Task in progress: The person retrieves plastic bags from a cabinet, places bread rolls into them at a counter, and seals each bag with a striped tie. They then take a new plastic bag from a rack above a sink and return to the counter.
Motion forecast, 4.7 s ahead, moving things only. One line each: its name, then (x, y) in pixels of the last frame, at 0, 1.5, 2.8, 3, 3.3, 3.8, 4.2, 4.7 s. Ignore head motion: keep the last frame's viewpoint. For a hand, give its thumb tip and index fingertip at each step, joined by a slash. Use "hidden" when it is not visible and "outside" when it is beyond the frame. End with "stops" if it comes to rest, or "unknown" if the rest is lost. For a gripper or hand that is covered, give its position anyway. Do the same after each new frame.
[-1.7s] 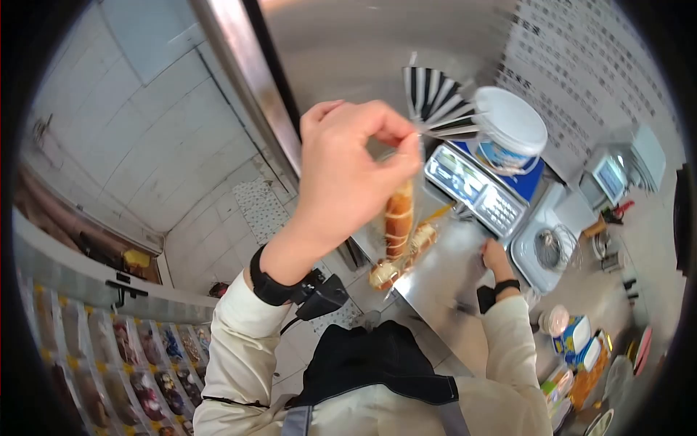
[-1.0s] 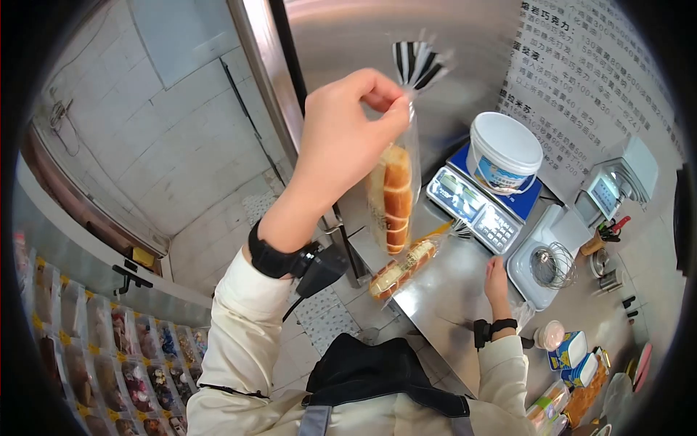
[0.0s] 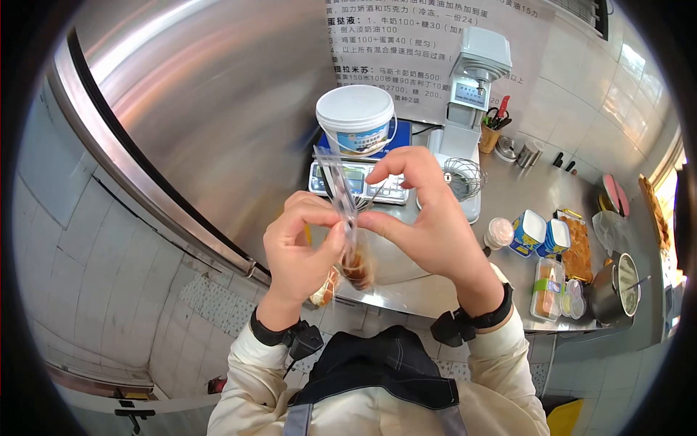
bread roll in clear bag with striped top: (355, 259) (362, 269) (377, 250) (375, 260) (386, 264) (382, 261) (380, 256) (374, 269)
gold twist tie: (355, 221) (369, 227) (374, 222) (382, 220) (395, 222) hidden hidden hidden
left hand: (344, 227)/(336, 220) (363, 241)/(360, 226) (367, 236)/(363, 224) (373, 230)/(371, 221) (383, 231)/(382, 223) (374, 234)/(381, 228) (378, 227)/(376, 217) (371, 227)/(371, 218)
right hand: (364, 215)/(377, 196) (374, 233)/(380, 228) (387, 225)/(403, 228) (394, 223)/(411, 226) (403, 222)/(420, 227) (398, 222)/(405, 224) (390, 222)/(394, 221) (386, 233)/(389, 226)

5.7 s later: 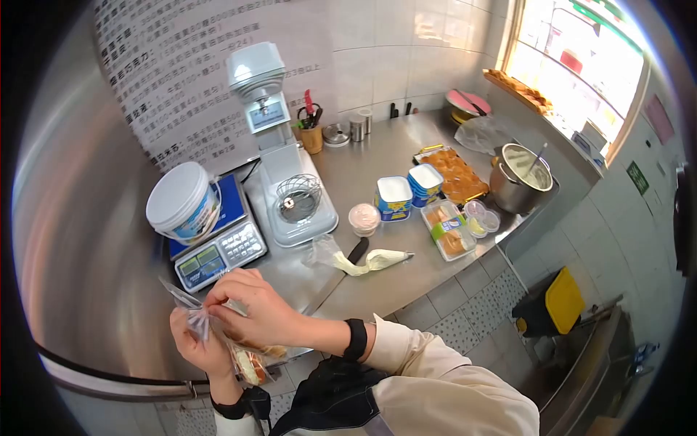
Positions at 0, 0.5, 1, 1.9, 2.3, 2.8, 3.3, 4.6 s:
bread roll in clear bag with striped top: (248, 340) (223, 325) (225, 329) (216, 328) (241, 317) (265, 319) stops
left hand: (205, 313)/(192, 311) (209, 312)/(194, 309) (218, 324)/(212, 317) (198, 302)/(196, 311) (211, 263)/(209, 271) (225, 334)/(230, 334) (250, 340)/(258, 341) (481, 256)/(482, 260)
right hand: (219, 311)/(215, 302) (231, 318)/(231, 313) (235, 321)/(234, 317) (242, 345)/(220, 291) (251, 308)/(244, 301) (268, 300)/(263, 307) (330, 321)/(326, 311) (531, 336)/(528, 334)

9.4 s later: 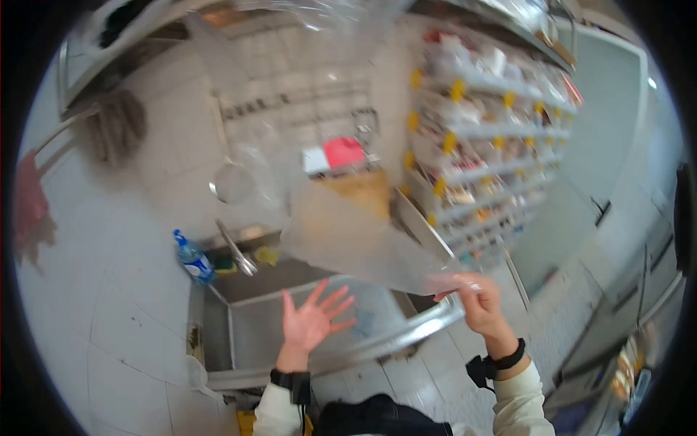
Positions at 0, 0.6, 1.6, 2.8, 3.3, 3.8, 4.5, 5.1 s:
clear plastic piping bag: (354, 240) (529, 397) outside outside outside outside hidden hidden
left hand: (286, 291)/(325, 281) (501, 377)/(514, 375) outside outside outside outside unknown
right hand: (453, 299)/(435, 291) (533, 434)/(549, 413) outside unknown

